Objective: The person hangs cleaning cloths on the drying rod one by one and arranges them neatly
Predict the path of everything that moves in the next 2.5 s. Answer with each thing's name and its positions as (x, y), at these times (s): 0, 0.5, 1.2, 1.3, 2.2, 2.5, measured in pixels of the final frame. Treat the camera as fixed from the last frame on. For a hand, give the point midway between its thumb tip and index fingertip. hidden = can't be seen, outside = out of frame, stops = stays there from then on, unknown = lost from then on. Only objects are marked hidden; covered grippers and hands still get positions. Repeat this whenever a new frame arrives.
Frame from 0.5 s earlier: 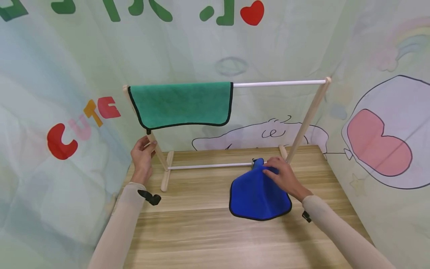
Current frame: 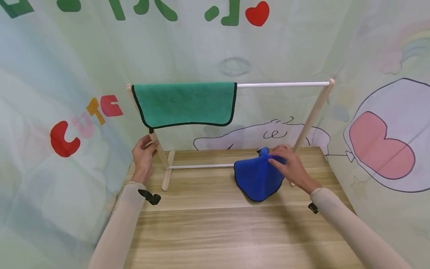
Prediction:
blue cleaning cloth with black trim: (260, 176) (265, 170) (267, 148) (267, 145) (279, 115) (277, 108)
right hand: (260, 158) (264, 148) (269, 123) (269, 120) (277, 80) (276, 69)

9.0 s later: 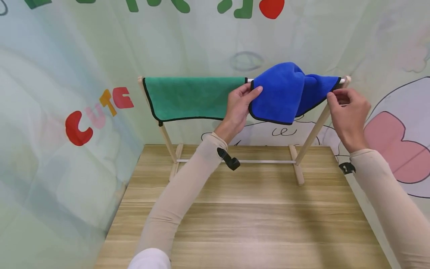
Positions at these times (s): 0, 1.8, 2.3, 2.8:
blue cleaning cloth with black trim: (289, 93) (299, 89) (301, 86) (293, 94)
left hand: (253, 88) (246, 74) (250, 69) (244, 74)
right hand: (321, 93) (339, 70) unknown

